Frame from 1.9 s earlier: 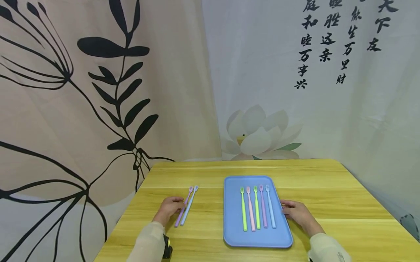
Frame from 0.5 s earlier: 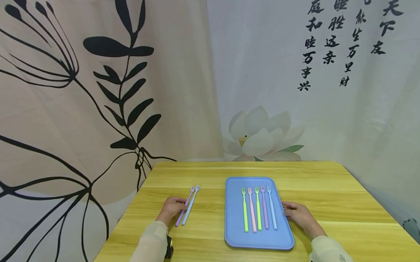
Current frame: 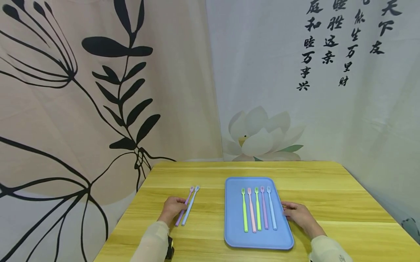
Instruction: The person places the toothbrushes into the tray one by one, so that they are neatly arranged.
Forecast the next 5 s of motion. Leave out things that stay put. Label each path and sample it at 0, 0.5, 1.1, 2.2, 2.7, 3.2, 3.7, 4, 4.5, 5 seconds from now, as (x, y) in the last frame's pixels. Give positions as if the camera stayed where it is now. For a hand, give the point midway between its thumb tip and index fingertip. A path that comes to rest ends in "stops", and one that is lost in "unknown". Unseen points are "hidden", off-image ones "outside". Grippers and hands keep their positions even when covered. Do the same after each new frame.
purple toothbrush: (184, 207) (183, 202) (185, 190) (203, 185) (211, 185) (218, 187) (226, 192) (232, 195) (238, 200) (240, 204)
left hand: (182, 205) (180, 200) (182, 188) (201, 183) (208, 184) (216, 186) (224, 190) (229, 194) (234, 198) (237, 202)

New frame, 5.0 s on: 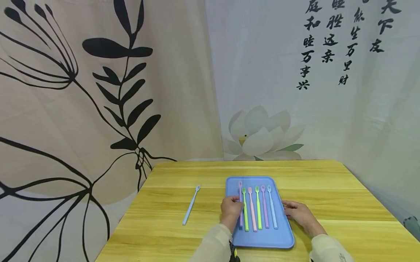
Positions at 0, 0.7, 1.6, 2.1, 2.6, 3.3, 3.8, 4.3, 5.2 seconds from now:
left hand: (237, 201) (238, 205) (235, 204) (234, 204) (231, 197) (215, 187) (200, 184) (190, 185) (188, 198)

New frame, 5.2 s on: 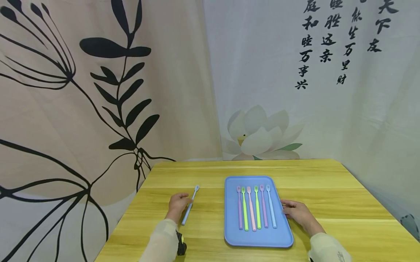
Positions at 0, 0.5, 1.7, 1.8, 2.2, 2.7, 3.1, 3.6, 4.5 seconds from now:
light blue toothbrush: (190, 205) (189, 206) (190, 204) (190, 204) (190, 202) (194, 198) (198, 195) (203, 193) (218, 194)
left hand: (187, 198) (188, 203) (188, 203) (188, 203) (187, 200) (191, 196) (195, 192) (201, 190) (216, 193)

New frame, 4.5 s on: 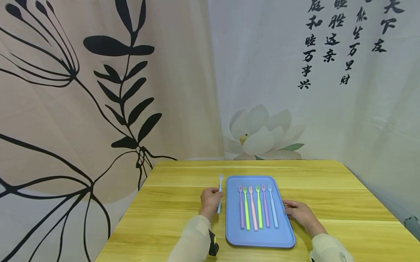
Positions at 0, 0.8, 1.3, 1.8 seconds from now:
light blue toothbrush: (220, 194) (233, 199) (236, 201) (236, 205)
left hand: (217, 192) (229, 197) (232, 199) (232, 202)

